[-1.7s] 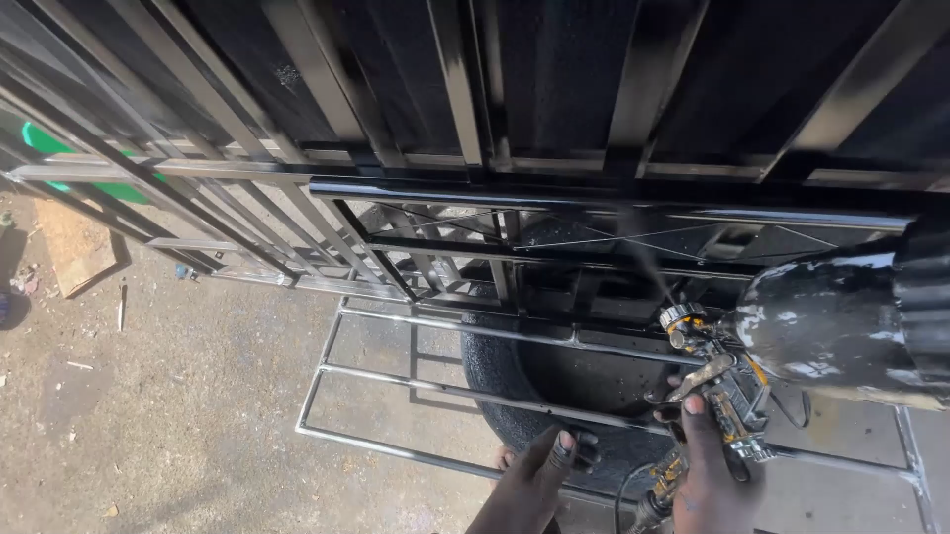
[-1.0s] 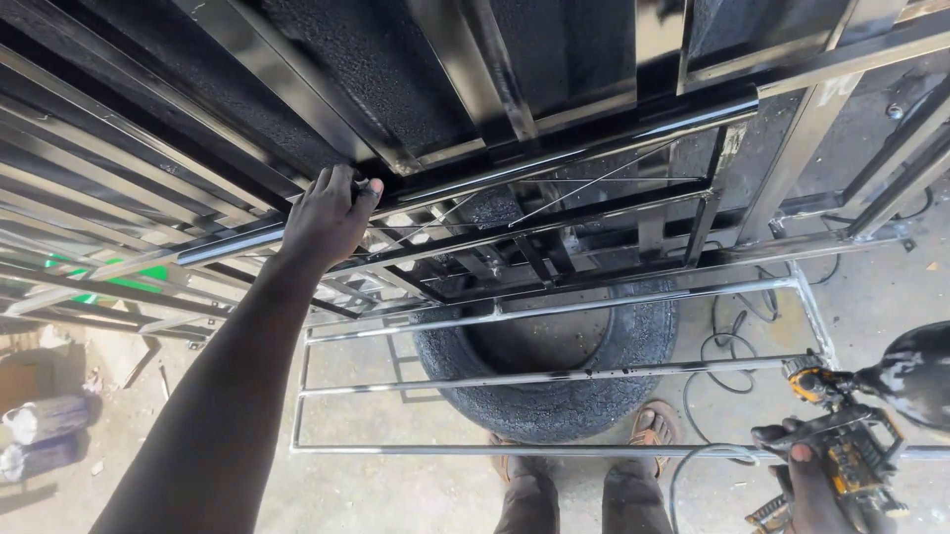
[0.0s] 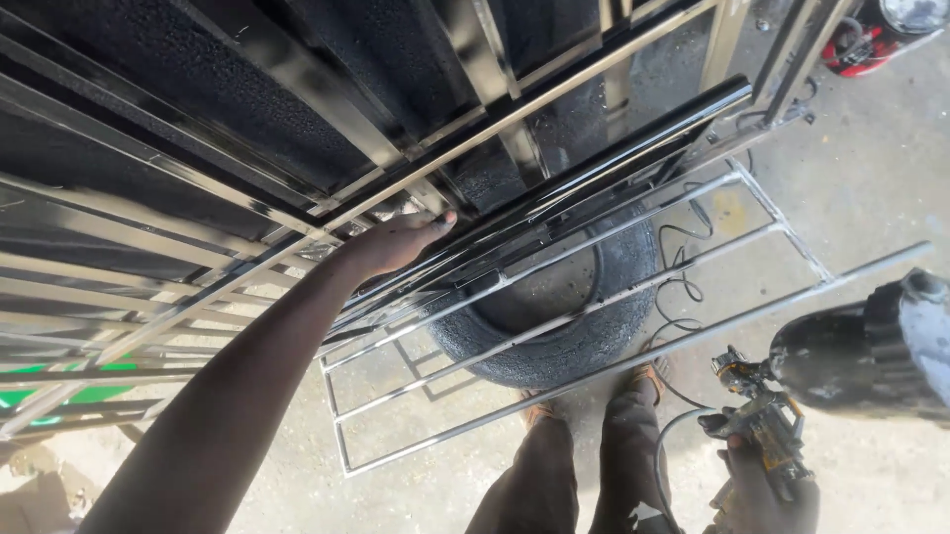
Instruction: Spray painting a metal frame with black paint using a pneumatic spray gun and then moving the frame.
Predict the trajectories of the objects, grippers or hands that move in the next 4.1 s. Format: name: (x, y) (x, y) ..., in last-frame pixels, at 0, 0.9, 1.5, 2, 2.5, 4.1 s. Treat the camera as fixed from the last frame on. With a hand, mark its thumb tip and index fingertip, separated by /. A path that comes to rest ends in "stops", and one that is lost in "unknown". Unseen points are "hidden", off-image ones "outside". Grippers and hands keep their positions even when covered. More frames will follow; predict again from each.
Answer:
pneumatic spray gun with paint cup: (772, 393) outside (686, 320) (922, 367) outside outside
black metal frame with crossed wires: (527, 230) (488, 439) outside outside (102, 516) (634, 174)
left hand: (456, 217)/(440, 225) (433, 477)/(447, 467) outside outside outside/(47, 520) (549, 158)/(572, 143)
right hand: (713, 446)/(730, 426) (935, 454)/(921, 480) (705, 403)/(735, 426) (880, 452)/(857, 450) outside outside

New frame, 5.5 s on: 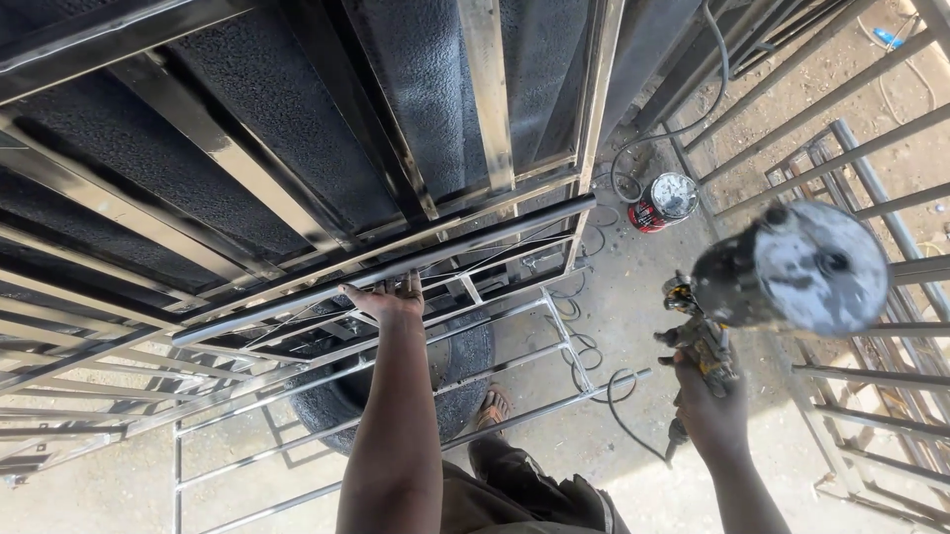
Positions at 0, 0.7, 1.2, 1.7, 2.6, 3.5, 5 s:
pneumatic spray gun with paint cup: (710, 314) (657, 308) (641, 309) (598, 282) (390, 299) (204, 371) (488, 251)
left hand: (339, 289)/(381, 280) (347, 271)/(373, 277) (469, 309)/(482, 322) (591, 391)/(606, 387) (427, 409)/(443, 377) (289, 448)/(306, 414) (480, 381)/(489, 352)
right hand: (679, 358)/(679, 348) (645, 346)/(637, 339) (621, 359)/(618, 348) (589, 323)/(588, 324) (378, 336)/(399, 333) (205, 419)/(239, 403) (474, 285)/(488, 289)

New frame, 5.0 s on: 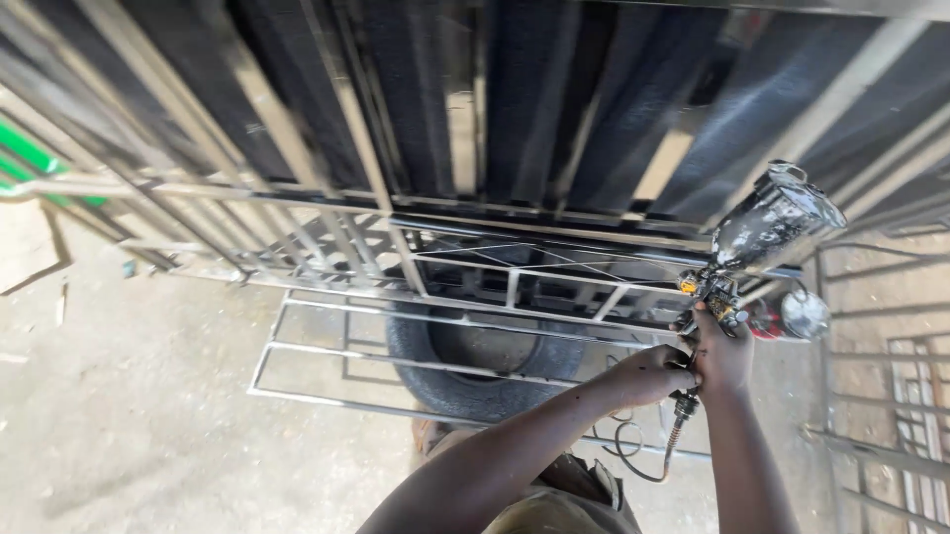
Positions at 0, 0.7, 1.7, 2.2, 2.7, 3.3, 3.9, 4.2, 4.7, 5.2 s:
pneumatic spray gun with paint cup: (720, 279) (416, 234) (871, 325) (744, 349) (815, 372) (637, 338) (462, 306) (463, 310) (657, 350) (744, 384)
left hand: (699, 381)/(688, 363) (434, 323)/(444, 313) (739, 414)/(728, 395) (729, 441)/(716, 418) (764, 440)/(749, 426) (612, 419)/(607, 418) (454, 392)/(463, 394) (457, 394)/(467, 391) (602, 403)/(601, 409) (671, 412)/(675, 412)
right hand: (692, 301)/(696, 310) (406, 266)/(429, 271) (819, 344)/(833, 342) (726, 378)/(722, 380) (769, 386)/(770, 390) (620, 366)/(620, 374) (450, 334)/(452, 340) (450, 338)/(456, 343) (628, 367)/(627, 367) (699, 395)/(708, 392)

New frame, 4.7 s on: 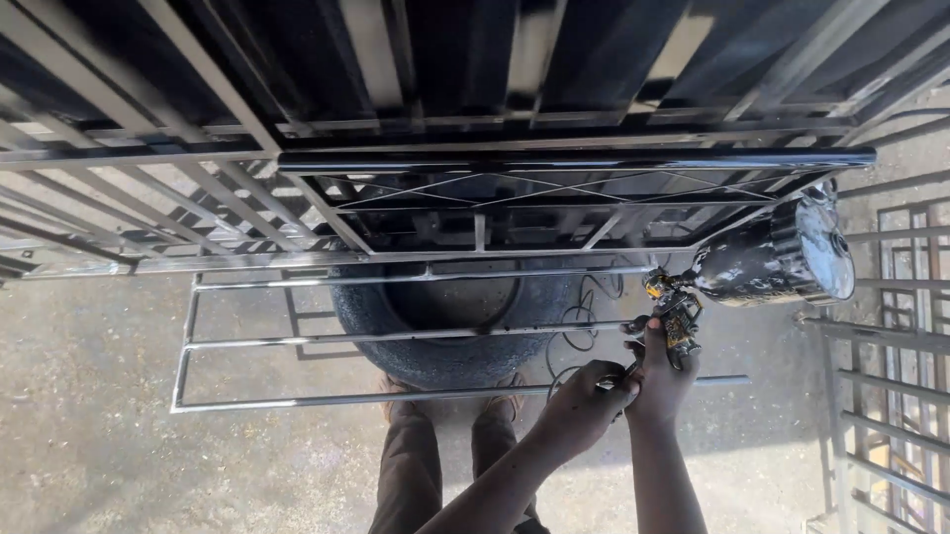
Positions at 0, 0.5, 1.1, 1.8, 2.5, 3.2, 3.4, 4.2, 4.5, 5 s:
pneumatic spray gun with paint cup: (690, 292) (797, 313) (805, 333) (751, 345) (802, 358) (787, 347) (750, 344) (719, 344) (657, 330) (538, 317)
left hand: (631, 384)/(625, 384) (709, 366)/(709, 360) (708, 410)/(707, 387) (673, 406)/(671, 389) (712, 416)/(700, 402) (700, 406)/(688, 395) (677, 411)/(665, 398) (658, 401)/(650, 391) (613, 399)/(604, 398) (506, 396)/(504, 393)
right hand: (653, 321)/(650, 319) (739, 335)/(747, 328) (756, 356)/(741, 339) (716, 356)/(698, 361) (761, 372)/(758, 371) (751, 360)/(740, 361) (721, 358)/(702, 359) (692, 357)/(682, 372) (635, 350)/(634, 368) (522, 342)/(525, 359)

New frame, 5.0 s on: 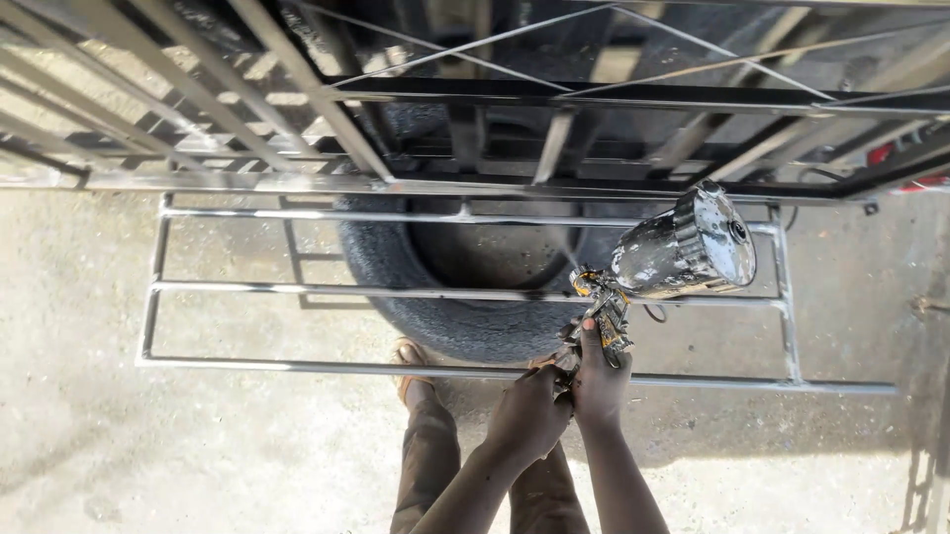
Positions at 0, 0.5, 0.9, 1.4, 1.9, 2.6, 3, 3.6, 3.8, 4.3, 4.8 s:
pneumatic spray gun with paint cup: (615, 288) (451, 266) (461, 262) (434, 268) (434, 271) (435, 258) (449, 272) (620, 312) (611, 317) (654, 305) (648, 301)
left hand: (563, 398)/(558, 392) (428, 387)/(435, 375) (418, 381)/(422, 375) (402, 385)/(410, 374) (388, 398)/(402, 362) (365, 406)/(376, 387) (401, 394)/(412, 374) (528, 422)/(541, 387) (546, 424)/(559, 393) (587, 427)/(598, 394) (583, 420)/(596, 391)
right hand: (588, 322)/(589, 345) (435, 308)/(439, 314) (431, 307)/(456, 326) (406, 312)/(432, 324) (401, 320)/(430, 311) (400, 318)/(418, 301) (418, 322)/(472, 338) (561, 354)/(580, 330) (567, 359)/(571, 346) (609, 353)/(608, 336) (607, 348)/(603, 337)

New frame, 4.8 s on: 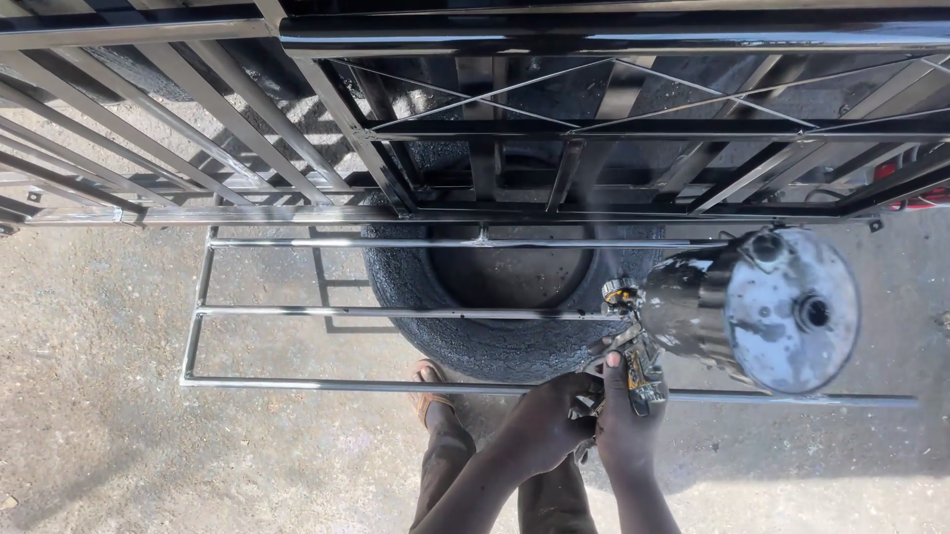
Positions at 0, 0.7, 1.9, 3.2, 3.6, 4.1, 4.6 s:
pneumatic spray gun with paint cup: (650, 314) (619, 328) (535, 336) (790, 340) (787, 342) (796, 342) (877, 324)
left hand: (594, 427)/(606, 400) (561, 412)/(580, 390) (500, 415)/(519, 391) (721, 424)/(734, 402) (739, 431)/(755, 410) (739, 429)/(759, 408) (886, 431)/(879, 399)
right hand: (614, 359)/(610, 349) (565, 361)/(583, 341) (516, 378)/(540, 356) (747, 369)/(740, 363) (755, 376)/(735, 376) (767, 375)/(750, 372) (840, 375)/(819, 370)

